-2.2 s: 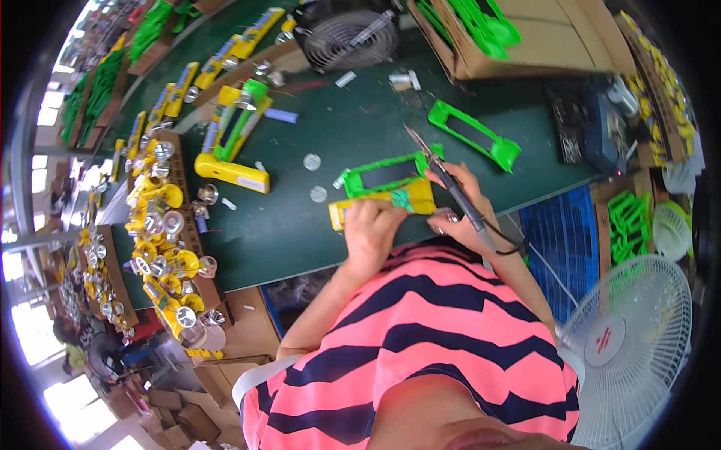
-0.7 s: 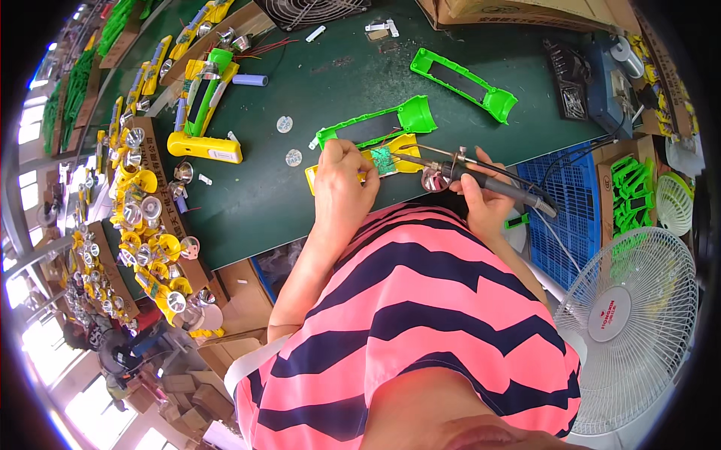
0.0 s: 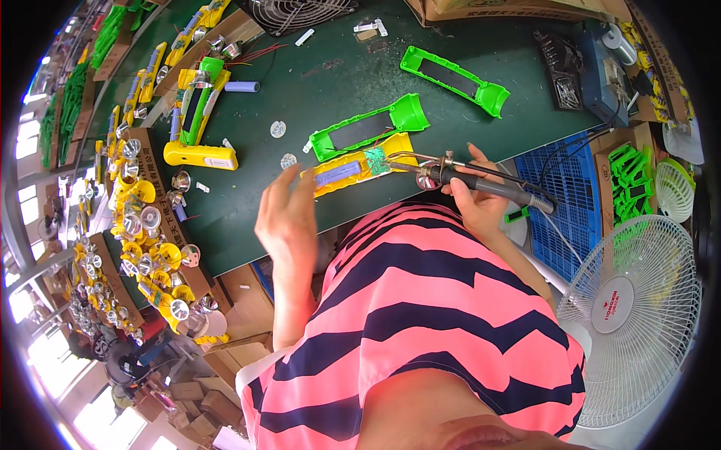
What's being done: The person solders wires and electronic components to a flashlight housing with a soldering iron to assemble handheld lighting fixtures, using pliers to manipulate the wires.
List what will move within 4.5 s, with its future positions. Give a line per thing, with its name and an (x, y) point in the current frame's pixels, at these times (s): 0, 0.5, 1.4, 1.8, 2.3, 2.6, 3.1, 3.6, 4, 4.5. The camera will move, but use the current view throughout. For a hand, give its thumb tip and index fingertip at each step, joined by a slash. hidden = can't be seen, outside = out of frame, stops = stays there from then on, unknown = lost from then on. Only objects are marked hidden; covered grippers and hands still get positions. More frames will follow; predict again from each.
soldering iron: (469, 180) (471, 180) (485, 171) (513, 133) (495, 117) (491, 114) (489, 129) (489, 124) (494, 120) (500, 113)
yellow flashlight housing with circuit board: (358, 166) (359, 165) (362, 167) (367, 157) (363, 173) (353, 150) outside outside outside hidden
green flashlight cover: (368, 128) (368, 128) (368, 128) (369, 123) (359, 149) (339, 127) outside outside outside hidden
yellow flashlight housing with circuit board: hidden hidden hidden hidden outside outside outside outside (130, 30) (354, 166)
left hand: (315, 187)/(314, 178) (365, 189)/(374, 173) (365, 192)/(374, 177) (355, 168)/(359, 149) (331, 191)/(320, 169) (332, 184)/(296, 166) outside outside (141, 24)/(125, 22) (321, 163)/(306, 146)
right hand: (450, 182)/(457, 167) (453, 183)/(457, 167) (465, 171)/(469, 156) (503, 131)/(507, 114) (481, 125)/(479, 100) (482, 124)/(477, 100) (483, 141)/(478, 115) (481, 135)/(478, 110) (487, 131)/(481, 106) (490, 115)/(481, 95)

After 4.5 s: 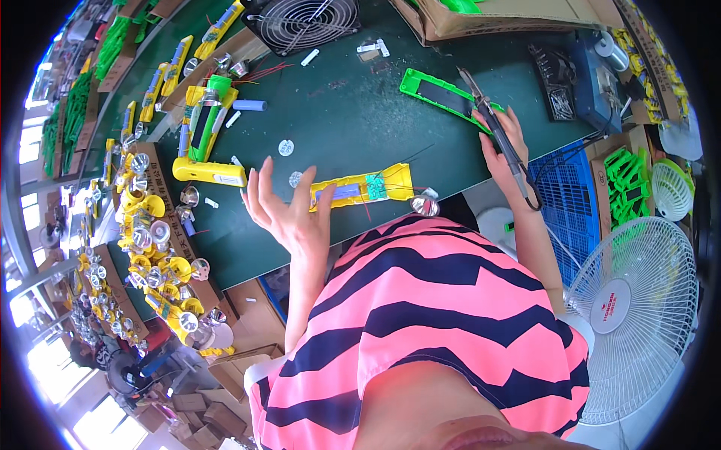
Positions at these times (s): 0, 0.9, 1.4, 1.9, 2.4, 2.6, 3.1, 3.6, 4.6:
soldering iron: (497, 130) (454, 174) (435, 154) (435, 155) (472, 171) (469, 168) (466, 165) (453, 155) (473, 167)
yellow flashlight housing with circuit board: (360, 189) (360, 205) stops
green flashlight cover: (451, 100) (382, 167) (384, 168) (384, 168) (384, 168) (392, 168) (394, 168) (384, 165) (361, 176)
left hand: (329, 186)/(315, 171) (338, 169)/(339, 167) (346, 172)/(349, 171) (345, 172)/(349, 169) (342, 171)/(344, 170) (341, 171)/(343, 169) (350, 169)/(352, 164) (387, 194)/(388, 188) (372, 177)/(373, 176)
right hand: (487, 133)/(478, 114) (434, 177)/(439, 161) (424, 157)/(424, 152) (421, 159)/(420, 154) (451, 178)/(457, 156) (443, 186)/(443, 154) (441, 185)/(445, 154) (432, 179)/(435, 146) (450, 179)/(453, 160)

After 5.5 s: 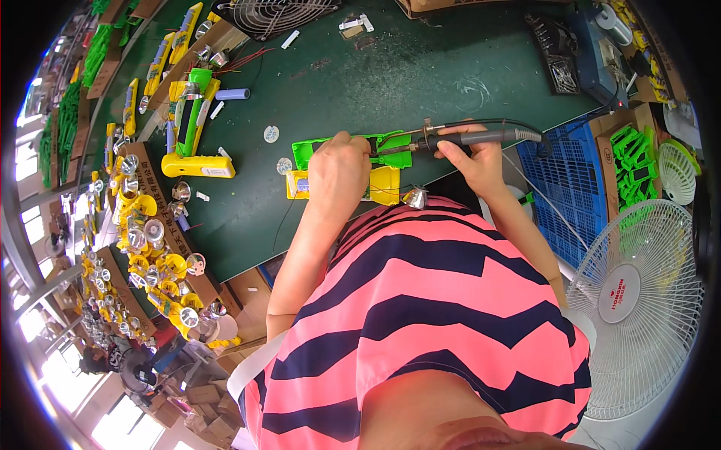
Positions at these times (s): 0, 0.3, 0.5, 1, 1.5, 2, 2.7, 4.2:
soldering iron: (462, 138) (469, 164) (416, 168) (422, 145) (465, 175) (465, 176) (467, 172) (473, 181)
yellow flashlight housing with circuit board: (342, 186) (342, 186) (342, 186) (357, 163) stops
green flashlight cover: (351, 152) (351, 152) (351, 152) (355, 130) (357, 122) stops
left hand: (362, 154)/(366, 150) (361, 153)/(365, 150) (362, 153)/(364, 151) (357, 192)/(363, 181) (368, 169)/(364, 164) (365, 173)/(360, 172) (365, 166)/(361, 165) (360, 184)/(369, 169)
right hand: (439, 149)/(440, 136) (444, 171)/(450, 146) (396, 198)/(401, 150) (406, 178)/(404, 117) (441, 179)/(450, 157) (447, 180)/(453, 163) (450, 176)/(456, 160) (453, 183)/(463, 167)

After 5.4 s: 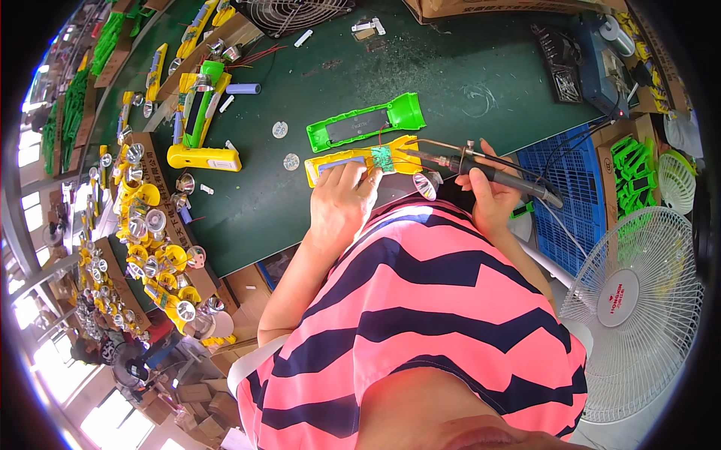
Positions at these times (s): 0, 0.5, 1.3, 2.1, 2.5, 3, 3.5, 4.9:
soldering iron: (484, 172) (588, 157) outside outside outside (419, 82) (453, 130) (439, 139)
yellow flashlight housing with circuit board: (364, 161) (364, 164) outside outside outside outside hidden hidden
green flashlight cover: (366, 123) (354, 132) outside outside outside outside hidden hidden
yellow flashlight housing with circuit board: hidden outside outside outside outside (309, 173) (304, 169) (353, 186)
green flashlight cover: hidden hidden outside outside outside (386, 123) (394, 112) (385, 146)
pair of green flashlight covers: hidden hidden outside outside outside (390, 87) (409, 76) (412, 93)
left hand: (364, 185)/(381, 170) (304, 154)/(307, 135) outside outside outside (304, 147)/(255, 148) (291, 167)/(268, 155) (337, 145)/(338, 141)
right hand: (472, 174)/(478, 155) (575, 148)/(586, 133) outside outside outside (441, 132)/(411, 63) (442, 146)/(446, 124) (424, 140)/(423, 133)

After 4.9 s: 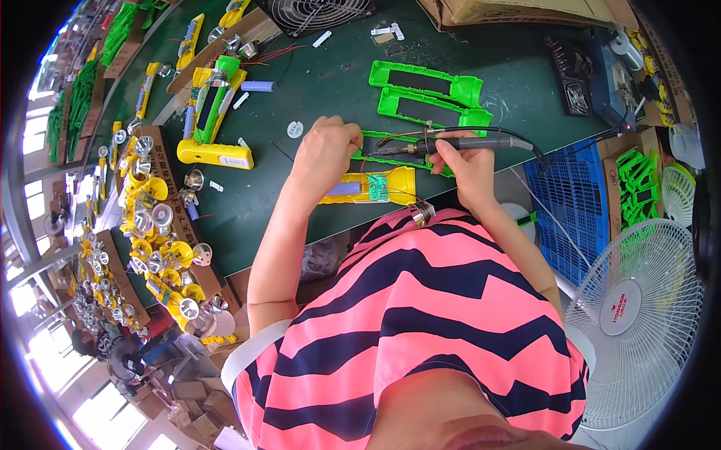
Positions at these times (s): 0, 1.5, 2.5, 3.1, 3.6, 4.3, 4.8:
soldering iron: (453, 144) (470, 168) (457, 162) (472, 173) (443, 141) (440, 140) (480, 169)
left hand: (352, 146)/(353, 142) (353, 150)/(350, 151) (386, 181)/(393, 169) (338, 147)/(337, 140) (347, 154)/(349, 151) stops
right hand: (439, 145)/(438, 137) (446, 178)/(453, 146) (440, 177)/(446, 144) (444, 181)/(456, 157) (424, 145)/(423, 136) (420, 147)/(419, 137) (457, 169)/(465, 148)

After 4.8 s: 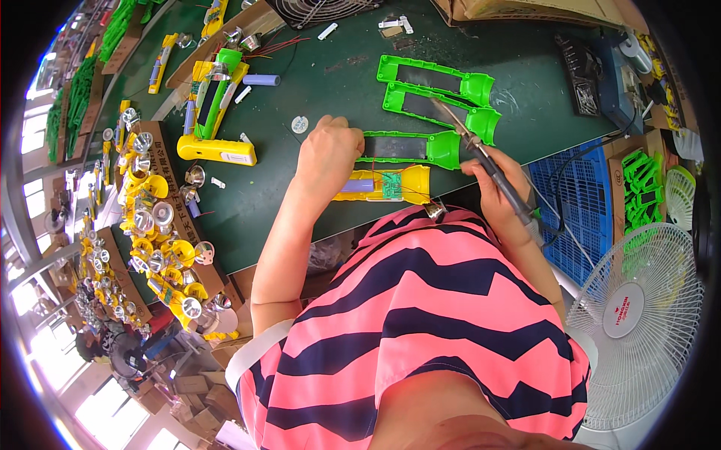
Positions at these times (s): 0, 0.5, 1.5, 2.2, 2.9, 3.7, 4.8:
soldering iron: (491, 169) (478, 157) (443, 155) (488, 150) (491, 155) (431, 175) (486, 195)
green flashlight cover: (403, 147) (406, 149) (382, 154) stops
left hand: (354, 150)/(355, 150) (352, 151)/(354, 149) (396, 167)/(400, 163) (386, 159)/(391, 153) (392, 157)/(393, 157) (394, 156)/(388, 156) (382, 180)/(380, 176)
right hand: (468, 168)/(476, 147) (456, 174)/(470, 139) (438, 175)/(439, 144) (468, 153)/(470, 141) (473, 157)/(477, 145) (415, 205)/(420, 154) (461, 197)/(471, 183)

